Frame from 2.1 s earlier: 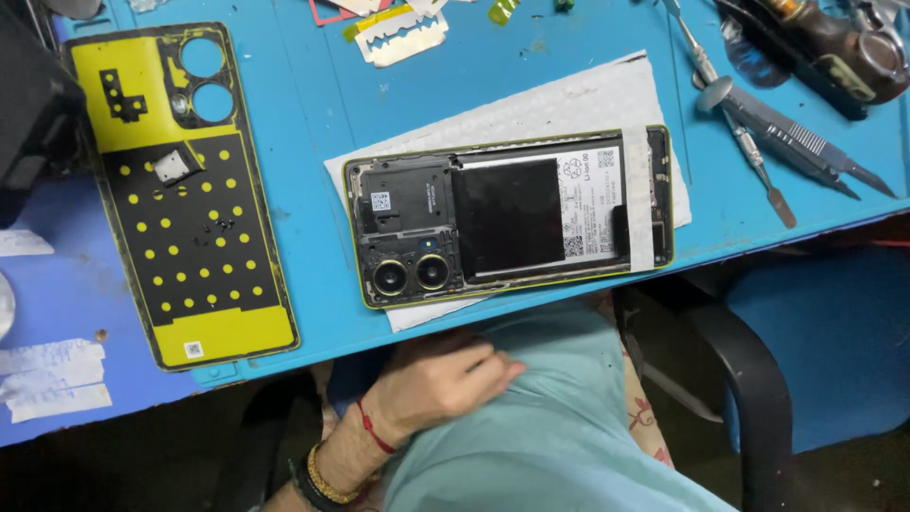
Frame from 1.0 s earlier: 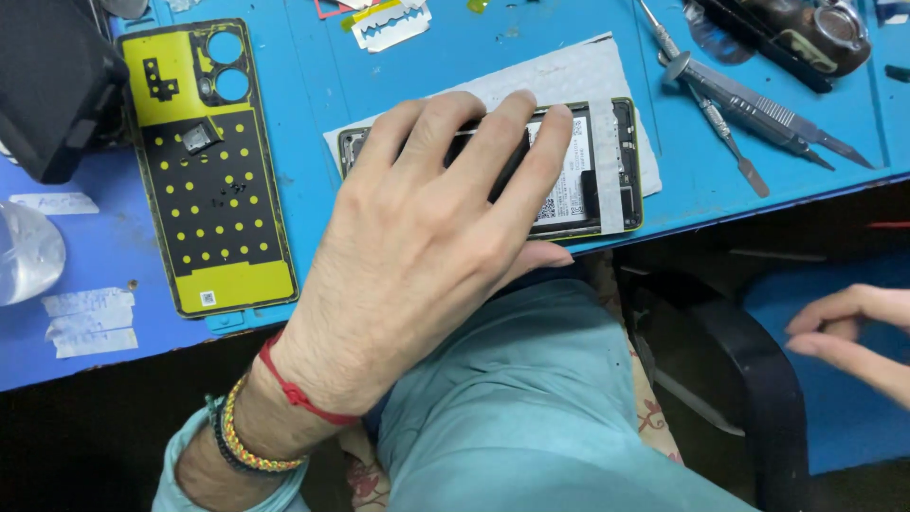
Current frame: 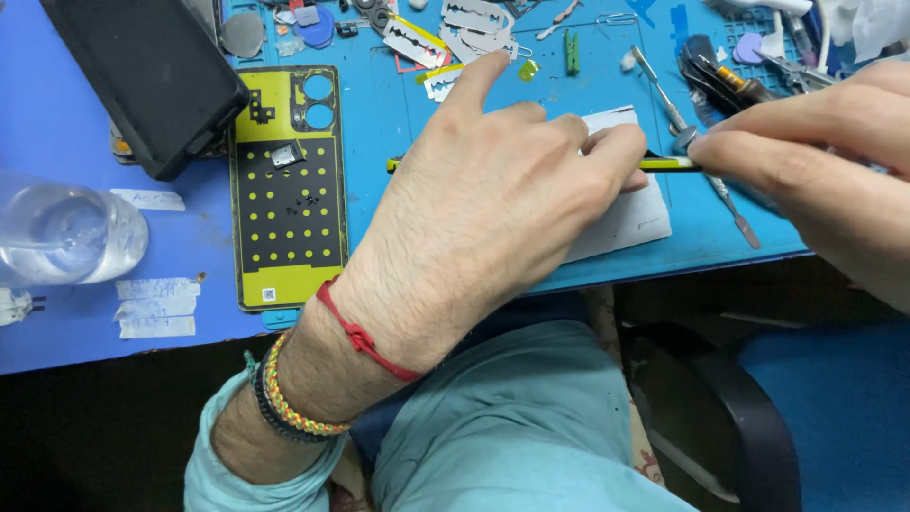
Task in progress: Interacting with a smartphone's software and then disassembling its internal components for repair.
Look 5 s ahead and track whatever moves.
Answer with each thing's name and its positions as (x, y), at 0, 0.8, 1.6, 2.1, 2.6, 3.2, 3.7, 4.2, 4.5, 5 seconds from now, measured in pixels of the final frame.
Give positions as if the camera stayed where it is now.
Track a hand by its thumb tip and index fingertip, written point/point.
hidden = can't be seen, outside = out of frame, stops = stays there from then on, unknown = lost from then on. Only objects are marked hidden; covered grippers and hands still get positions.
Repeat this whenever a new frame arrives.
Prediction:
opened smartphone with yellow-green frame: (547, 164) (555, 159) (552, 176) (539, 208) (524, 211) stops
white tape strip: hidden hidden hidden (634, 200) (625, 202) (627, 200) (636, 148) (668, 109) (696, 75) (653, 157)
left hand: (621, 163)/(587, 174) (644, 170)/(588, 167) (626, 175)/(592, 181) (560, 195)/(576, 190) (576, 228)/(612, 207) (577, 240)/(590, 232) (575, 244)/(593, 235) (575, 249)/(605, 237) (625, 228)/(606, 181) (638, 174)/(644, 156)
right hand: (752, 180)/(693, 142) (732, 168)/(704, 131) (715, 181)/(695, 155) (674, 210)/(662, 224) (649, 229)/(639, 228) (648, 191)/(637, 188) (661, 107)/(653, 98) (719, 30)/(753, 74) (721, 40)/(709, 76) (671, 155)/(656, 164)

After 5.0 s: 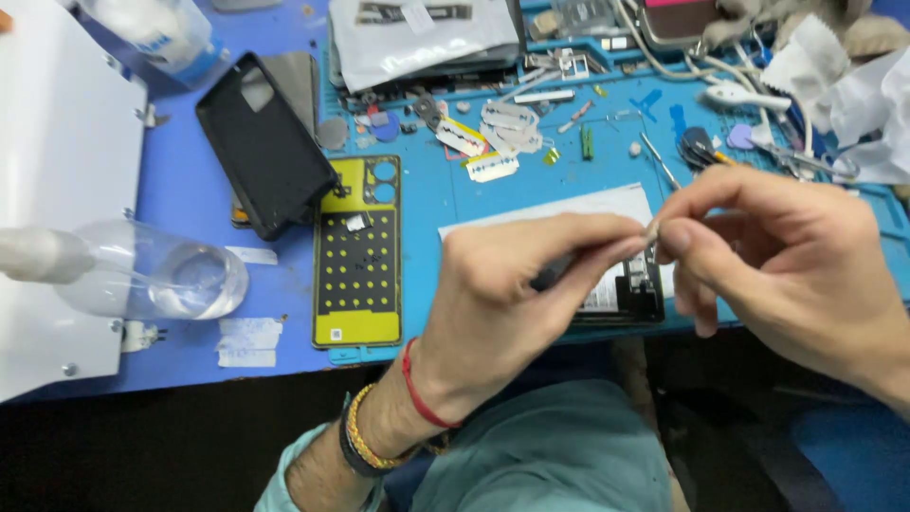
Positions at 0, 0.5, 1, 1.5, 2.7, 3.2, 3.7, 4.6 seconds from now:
slim gray precision screwdriver: (731, 232) (731, 232) (731, 232) (731, 232) (731, 232) (731, 232) (731, 232) (763, 209)
left hand: (634, 249)/(637, 236) (622, 300)/(655, 235) (635, 375)/(655, 372) (637, 360)/(649, 315) (618, 378)/(560, 371) (612, 374)/(550, 383) (610, 364)/(575, 361) (596, 332)/(569, 214)
right hand: (668, 231)/(659, 237) (639, 260)/(617, 247) (629, 368)/(603, 351) (627, 295)/(620, 314) unknown

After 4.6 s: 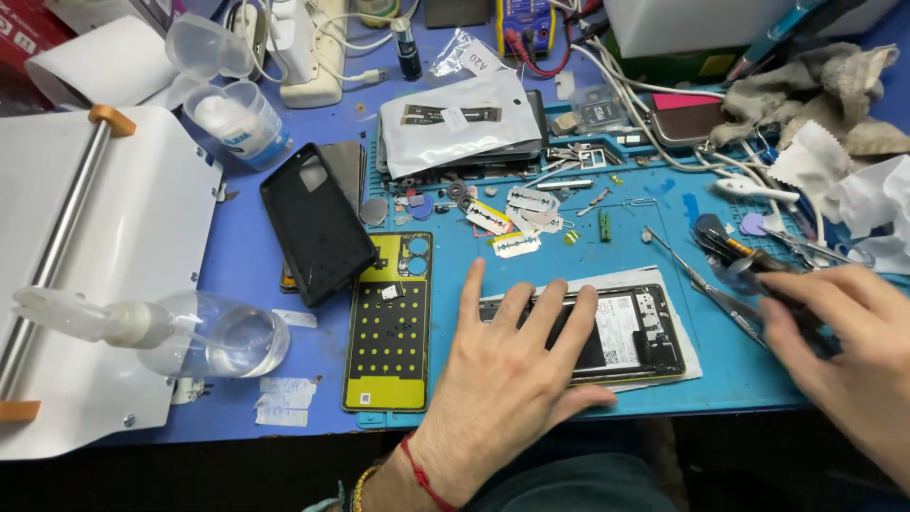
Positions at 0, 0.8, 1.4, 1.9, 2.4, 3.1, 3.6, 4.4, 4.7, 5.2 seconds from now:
opened smartphone with yellow-green frame: (579, 337) (559, 326) stops
slim gray precision screwdriver: (775, 296) hidden hidden (560, 315) (525, 315) hidden hidden (546, 317) (490, 327) (507, 307)
left hand: (616, 407)/(587, 292) (613, 466)/(605, 468) (595, 465)/(592, 453) (456, 360)/(459, 372) (438, 339)/(444, 356) (561, 329)/(550, 306) (564, 329)/(546, 317) (499, 328)/(495, 290) (473, 357)/(460, 320) (497, 354)/(464, 337)

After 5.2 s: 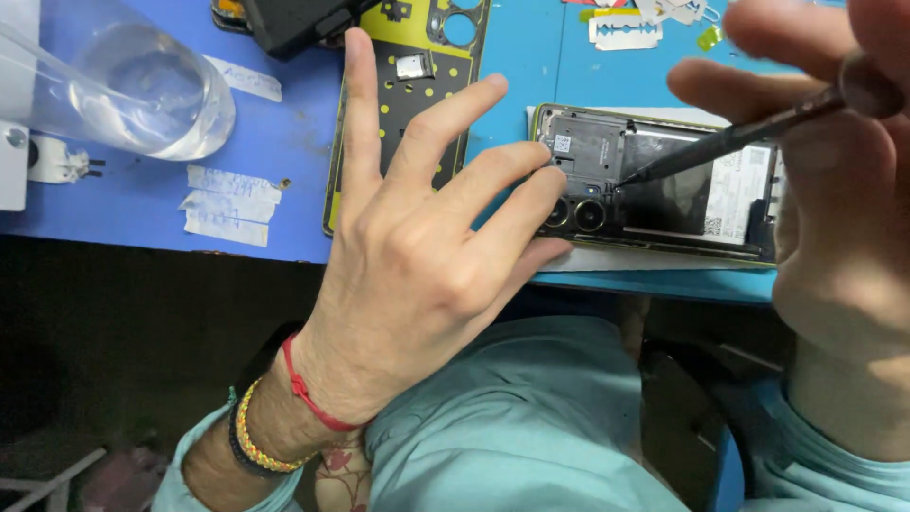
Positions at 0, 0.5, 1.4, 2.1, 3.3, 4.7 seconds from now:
slim gray precision screwdriver: (746, 134) (733, 148) (737, 142) (719, 164) hidden (668, 164)
left hand: (575, 218)/(543, 183) (571, 211)/(537, 183) (572, 211)/(529, 185) (577, 199)/(535, 175) (669, 224)/(673, 144) (568, 218)/(528, 193)
right hand: (834, 103)/outside (836, 125)/(786, 94) (838, 118)/(793, 117) (697, 156)/(676, 98) (675, 143)/(722, 74) (728, 111)/(741, 66)

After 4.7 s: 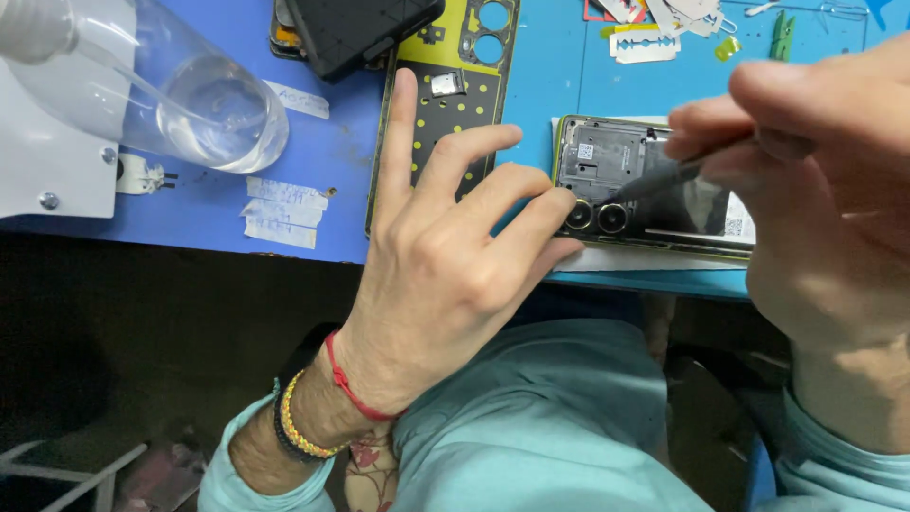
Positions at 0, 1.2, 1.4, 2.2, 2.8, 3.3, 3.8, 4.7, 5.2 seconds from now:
slim gray precision screwdriver: (687, 172) (681, 149) (683, 160) (867, 104) (806, 106) stops
brown-handled screwdriver with orange collar: hidden hidden hidden hidden hidden outside outside (787, 160) (787, 161)
left hand: (591, 223)/(555, 201) (593, 222)/(553, 204) (596, 220)/(551, 206) (594, 225)/(556, 206) (612, 238)/(587, 224) (616, 231)/(588, 227) (588, 236)/(567, 178) (596, 194)/(567, 183) (595, 195)/(567, 183)
right hand: (742, 124)/(751, 85) (747, 143)/(722, 39) (747, 128)/(736, 44) outside/(881, 51) outside outside (890, 178)/(886, 188) (772, 164)/(793, 128) (777, 166)/(794, 128)

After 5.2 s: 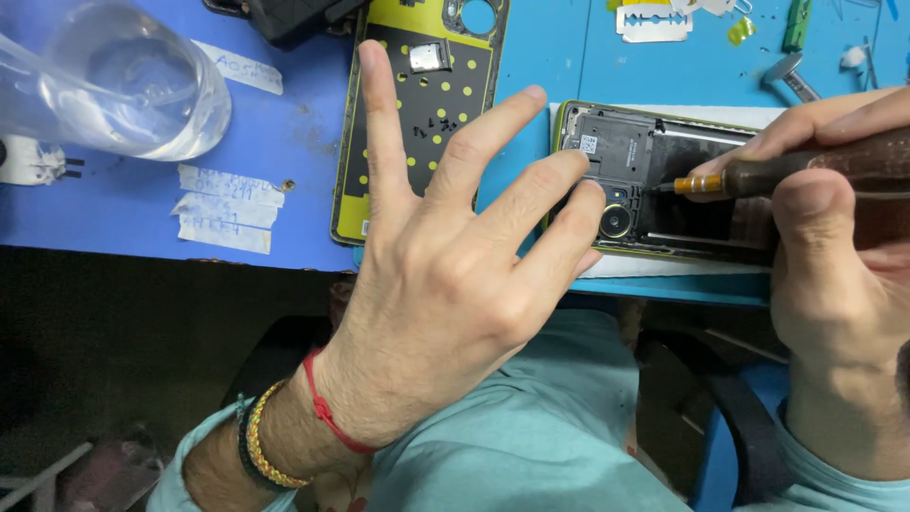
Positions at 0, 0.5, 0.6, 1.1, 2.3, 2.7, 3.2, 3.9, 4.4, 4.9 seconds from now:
slim gray precision screwdriver: (801, 85) (801, 85) (801, 85) (801, 85) (801, 85) (801, 85) (801, 85) (801, 85) (801, 85) (886, 122)
brown-handled screwdriver with orange collar: (810, 169) (811, 166) (810, 168) (821, 203) (772, 191) (763, 188) (772, 190) outside outside outside
left hand: (605, 204)/(578, 192) (607, 203)/(577, 191) (607, 203)/(580, 192) (644, 217)/(620, 168) (498, 95)/(463, 148) (515, 117)/(473, 150) (534, 129)/(493, 153) (450, 79)/(457, 124) (533, 118)/(517, 123) (631, 177)/(629, 177)
right hand: (809, 179)/(821, 133) (802, 181)/(822, 132) (806, 181)/(825, 133) (844, 230)/(856, 168) (737, 197)/(771, 144) (730, 199)/(769, 147) (763, 206)/(788, 143) outside/(889, 123) outside unknown

